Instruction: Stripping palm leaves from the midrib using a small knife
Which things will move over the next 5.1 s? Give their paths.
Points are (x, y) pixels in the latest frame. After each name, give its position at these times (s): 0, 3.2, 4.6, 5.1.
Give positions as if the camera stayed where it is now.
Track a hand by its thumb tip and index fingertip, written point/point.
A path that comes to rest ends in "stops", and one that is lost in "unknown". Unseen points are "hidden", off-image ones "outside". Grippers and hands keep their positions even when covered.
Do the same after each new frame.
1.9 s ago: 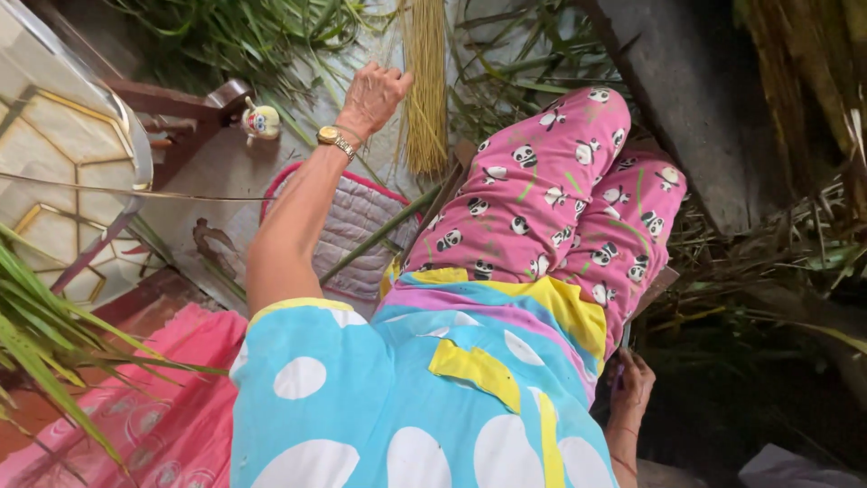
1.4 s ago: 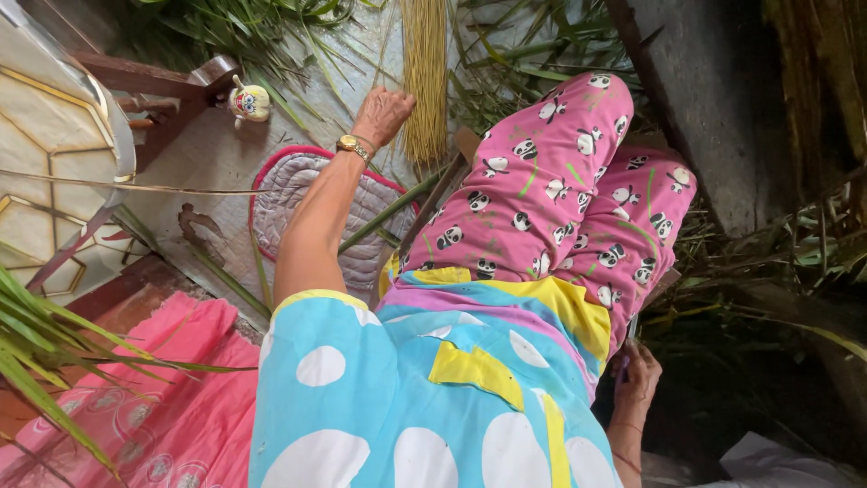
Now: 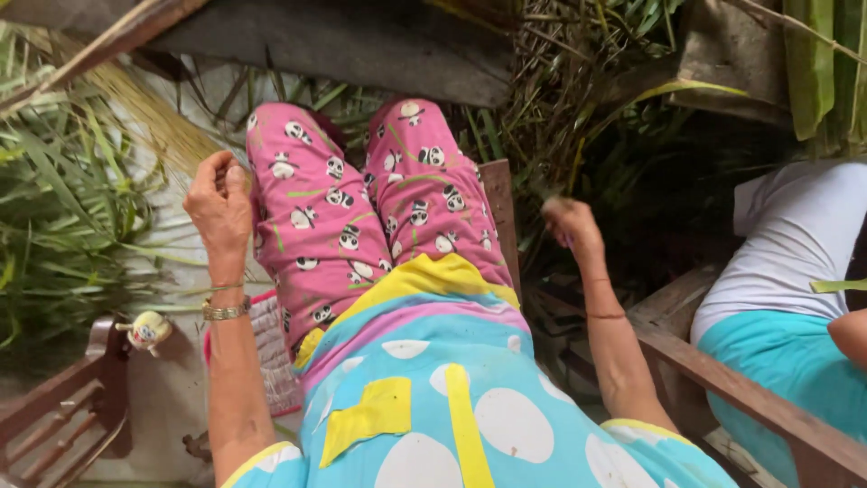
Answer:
small knife with purple handle: (555, 214) (507, 142) (492, 169) (486, 183)
right hand: (562, 194)/(557, 195) (502, 151)/(509, 155) (495, 190)/(506, 173) (487, 200)/(495, 181)

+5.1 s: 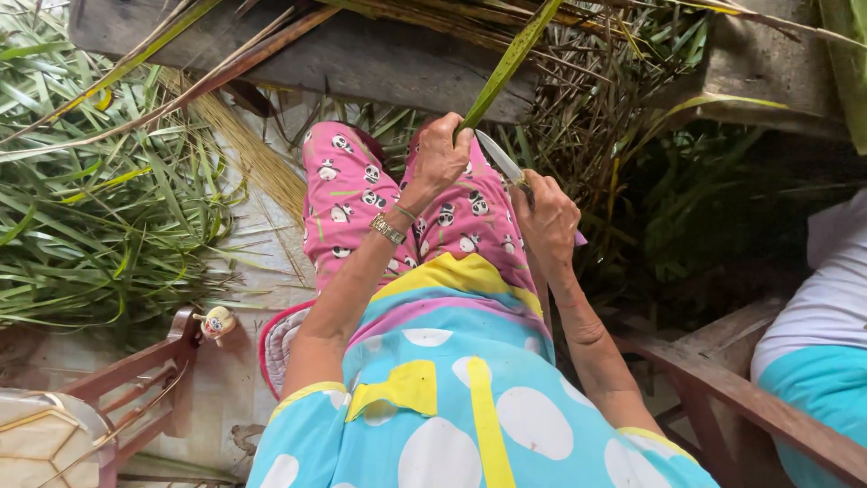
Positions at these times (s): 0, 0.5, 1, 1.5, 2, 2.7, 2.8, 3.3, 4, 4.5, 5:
small knife with purple handle: (515, 174) (514, 175) (515, 172) (509, 156) (495, 112) (722, 57) (753, 65) (793, 175) (658, 166) (662, 177) (624, 184)
green palm leaf with midrib: (515, 57) (516, 63) (532, 68) (529, 61) (513, 53) (527, 89) (523, 89) outside (746, 72) (807, 110) (808, 168)
left hand: (468, 130)/(468, 132) (469, 135)/(467, 133) (471, 145)/(470, 138) (465, 137)/(467, 129) (448, 126)/(454, 125) (363, 154)/(369, 153) (343, 143)/(349, 139) (293, 96)/(291, 97) (552, 165)/(557, 156) (592, 181)/(592, 177) (602, 188)/(602, 191)
right hand: (515, 190)/(524, 172) (517, 194)/(523, 175) (524, 192)/(525, 171) (514, 171)/(514, 154) (502, 127)/(507, 108) (718, 72)/(717, 80) (747, 78)/(741, 83) (780, 178)/(767, 189) (641, 181)/(616, 200) (630, 171)/(624, 194) (590, 187)/(593, 201)

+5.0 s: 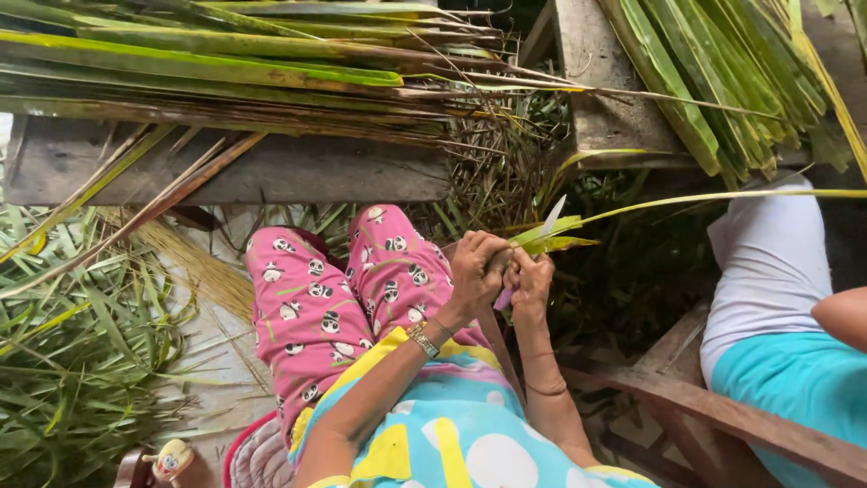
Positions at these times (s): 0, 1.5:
small knife with purple handle: (540, 237) (568, 239)
green palm leaf with midrib: (664, 202) (534, 148)
left hand: (513, 248)/(513, 250) (477, 242)/(479, 239)
right hand: (513, 245)/(519, 256) (566, 256)/(564, 255)

